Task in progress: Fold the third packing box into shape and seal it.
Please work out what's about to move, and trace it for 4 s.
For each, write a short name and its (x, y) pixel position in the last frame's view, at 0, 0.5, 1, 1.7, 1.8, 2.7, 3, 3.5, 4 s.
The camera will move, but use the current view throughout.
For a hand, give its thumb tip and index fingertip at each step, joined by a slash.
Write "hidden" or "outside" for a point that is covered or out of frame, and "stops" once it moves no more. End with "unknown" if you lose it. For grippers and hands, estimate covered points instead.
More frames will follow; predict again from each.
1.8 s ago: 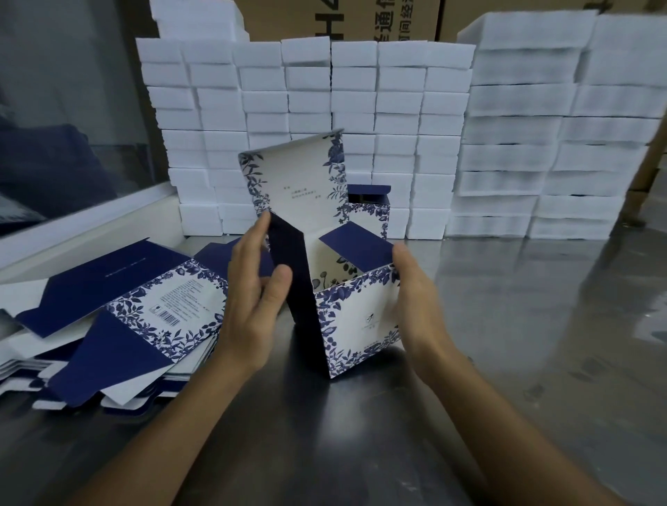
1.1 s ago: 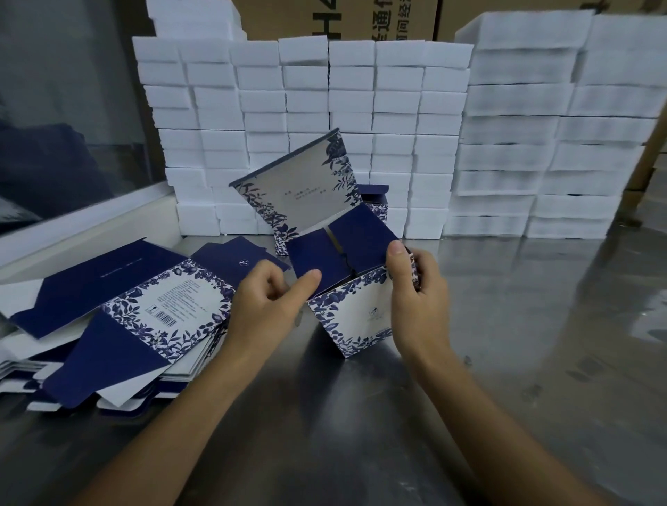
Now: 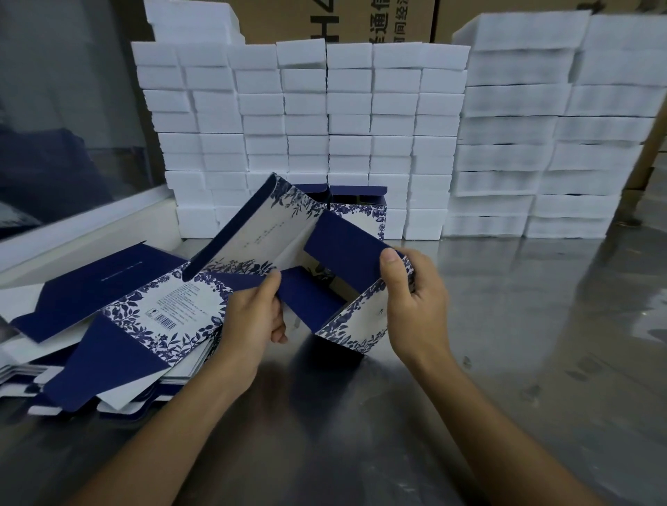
blue and white floral packing box: (331, 280) (331, 279) (318, 292) (328, 310) (328, 312) (330, 307) (337, 304) (331, 290) (335, 297)
left hand: (277, 271)/(264, 315) (271, 265)/(269, 296) (258, 259)/(263, 240) (273, 273)/(286, 240) (274, 275)/(290, 244) (255, 255)/(282, 267) (276, 262)/(282, 259) (297, 268)/(269, 228) (308, 277)/(311, 259)
right hand: (391, 249)/(377, 252) (391, 245)/(378, 266) (372, 260)/(355, 285) (372, 281)/(370, 234) (373, 282)/(367, 236) (391, 252)/(395, 272) (406, 252)/(364, 265) (395, 251)/(400, 253) (353, 271)/(349, 259)

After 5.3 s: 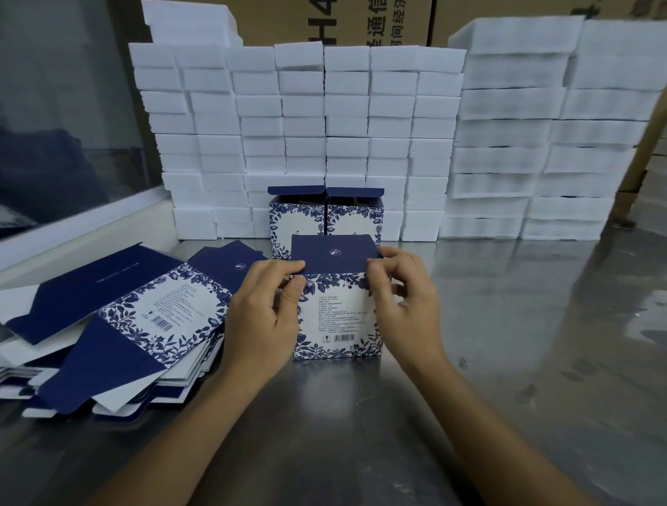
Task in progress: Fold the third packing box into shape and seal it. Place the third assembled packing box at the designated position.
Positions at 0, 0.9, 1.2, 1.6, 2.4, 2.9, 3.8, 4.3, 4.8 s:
blue and white floral packing box: (336, 297) (312, 295) (316, 297) (320, 295) (329, 298) (327, 296) (367, 282) (426, 249) (406, 226)
left hand: (297, 274)/(302, 263) (268, 275)/(280, 258) (297, 275)/(300, 256) (318, 283)/(325, 262) (311, 277)/(318, 265) (291, 274)/(302, 260) (335, 338)/(342, 278) (312, 326)/(313, 321) (314, 321)/(312, 318)
right hand: (377, 262)/(365, 269) (365, 269)/(383, 235) (342, 294)/(401, 233) (321, 291)/(331, 265) (349, 277)/(349, 266) (365, 276)/(358, 261) (335, 320)/(404, 245) (388, 274)/(451, 227) (374, 263)/(397, 239)

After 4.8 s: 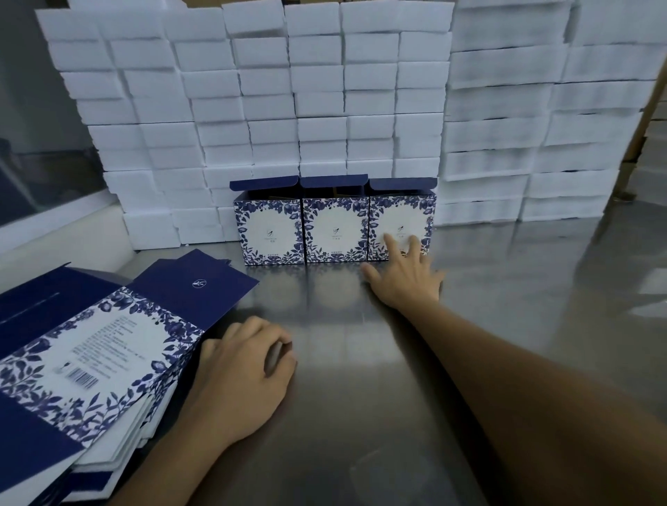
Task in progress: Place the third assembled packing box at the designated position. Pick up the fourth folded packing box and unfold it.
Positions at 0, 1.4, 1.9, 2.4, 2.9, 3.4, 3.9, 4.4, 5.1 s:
blue and white floral packing box: (401, 221) (459, 227) stops
blue and white floral packing box: (73, 349) (73, 349) (82, 359) (184, 292) (252, 301) (355, 302) (335, 245) (302, 261) (316, 281)
left hand: (294, 346)/(291, 342) (219, 349)/(160, 292) (167, 348)/(152, 295) (237, 362)/(278, 274) (328, 361)/(319, 283) (247, 343)/(224, 273) (280, 347)/(297, 325) (315, 334)/(309, 305) (236, 306)/(279, 282)
right hand: (363, 263)/(388, 233) (381, 322)/(382, 332) (380, 321)/(382, 334) (347, 321)/(347, 319) (325, 304)/(303, 301) (451, 263)/(429, 277) (399, 252)/(415, 203) (343, 299)/(356, 245) (394, 268)/(375, 240)

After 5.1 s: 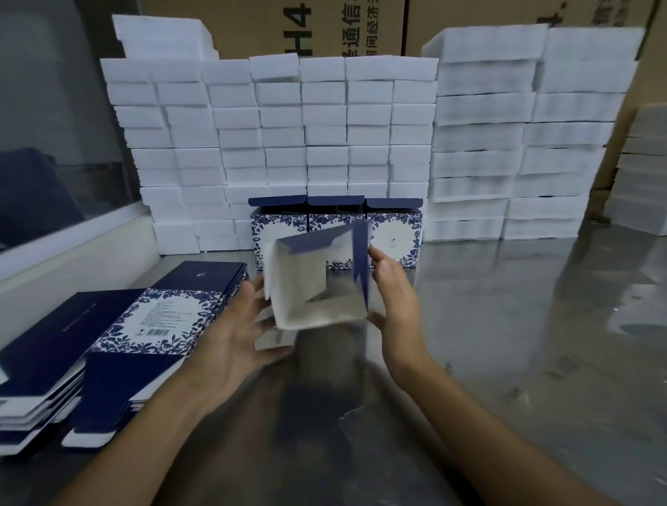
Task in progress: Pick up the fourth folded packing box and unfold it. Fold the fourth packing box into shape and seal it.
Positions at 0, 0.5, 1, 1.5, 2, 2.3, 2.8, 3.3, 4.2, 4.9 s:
blue and white floral packing box: (318, 276) (323, 279) (310, 276) (322, 274) (323, 276) (309, 263) (307, 262) (311, 272) (317, 278) (312, 296)
left hand: (263, 285)/(290, 276) (250, 285)/(268, 289) (223, 274)/(242, 291) (265, 282)/(272, 288) (289, 303)/(297, 332) (289, 299)/(297, 320) (298, 305)/(316, 324) (299, 309)/(316, 331) (298, 316)/(306, 339) (291, 295)/(276, 257)
right hand: (375, 267)/(364, 247) (394, 258)/(376, 285) (385, 268)/(360, 253) (355, 274)/(365, 265) (351, 285)/(373, 299) (340, 284)/(364, 331) (320, 304)/(334, 340) (347, 285)/(352, 328) (379, 283)/(391, 321) (359, 277)/(351, 257)

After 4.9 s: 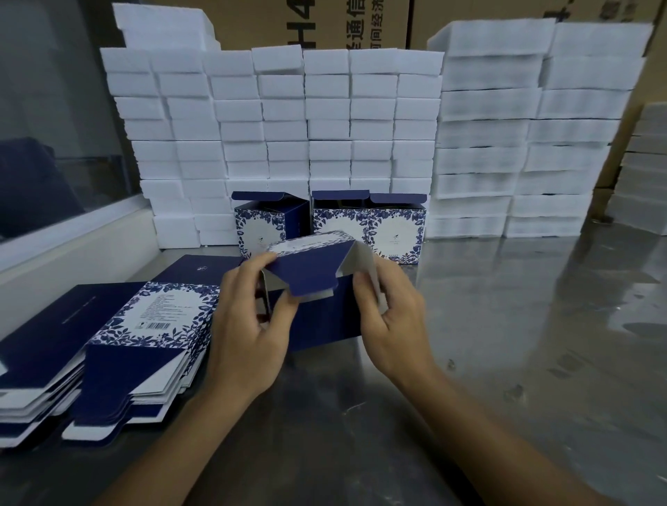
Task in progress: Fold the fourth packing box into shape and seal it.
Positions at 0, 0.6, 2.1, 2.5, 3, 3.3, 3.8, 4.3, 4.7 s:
blue and white floral packing box: (316, 290) (316, 290) (315, 289) (320, 298) (327, 303) (324, 303) (337, 296) (346, 291) (329, 294)
left hand: (295, 290)/(279, 251) (282, 275)/(280, 286) (297, 280)/(284, 282) (261, 274)/(289, 267) (286, 287)/(269, 320) (282, 288)/(263, 323) (306, 310)/(276, 343) (310, 327)/(281, 364) (308, 292)/(287, 264)
right hand: (363, 272)/(355, 252) (333, 289)/(358, 284) (340, 297)/(357, 271) (363, 265)/(360, 282) (374, 255)/(368, 273) (367, 257)/(364, 274) (380, 256)/(377, 271) (393, 247)/(390, 267) (379, 249)/(374, 267)

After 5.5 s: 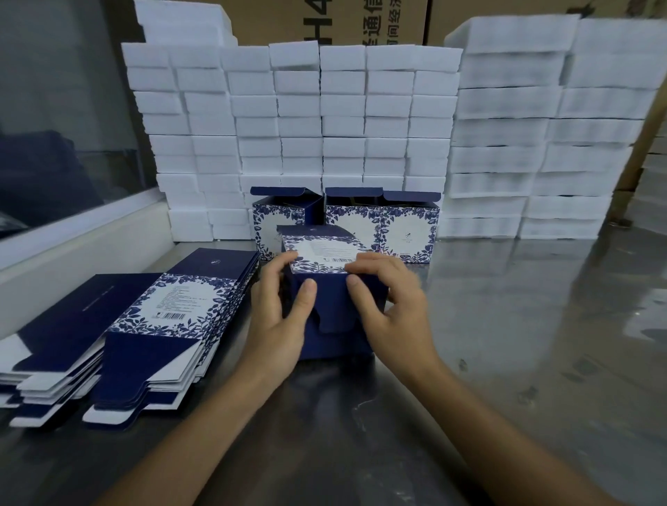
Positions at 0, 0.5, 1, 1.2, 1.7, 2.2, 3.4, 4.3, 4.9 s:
blue and white floral packing box: (329, 290) (332, 284) (334, 288) (334, 287) (337, 287) (332, 285) (334, 257) (325, 280) (344, 285)
left hand: (317, 280)/(305, 254) (302, 283)/(310, 273) (299, 279)/(304, 277) (296, 279)/(302, 279) (296, 282)/(302, 274) (316, 313)/(285, 250) (310, 297)/(293, 266) (307, 312)/(270, 266) (341, 342)/(279, 258)
right hand: (353, 280)/(346, 271) (332, 287)/(324, 277) (349, 280)/(354, 280) (350, 279)/(354, 280) (370, 276)/(369, 274) (343, 315)/(363, 254) (361, 283)/(374, 280) (356, 290)/(365, 280) (383, 257)/(369, 261)

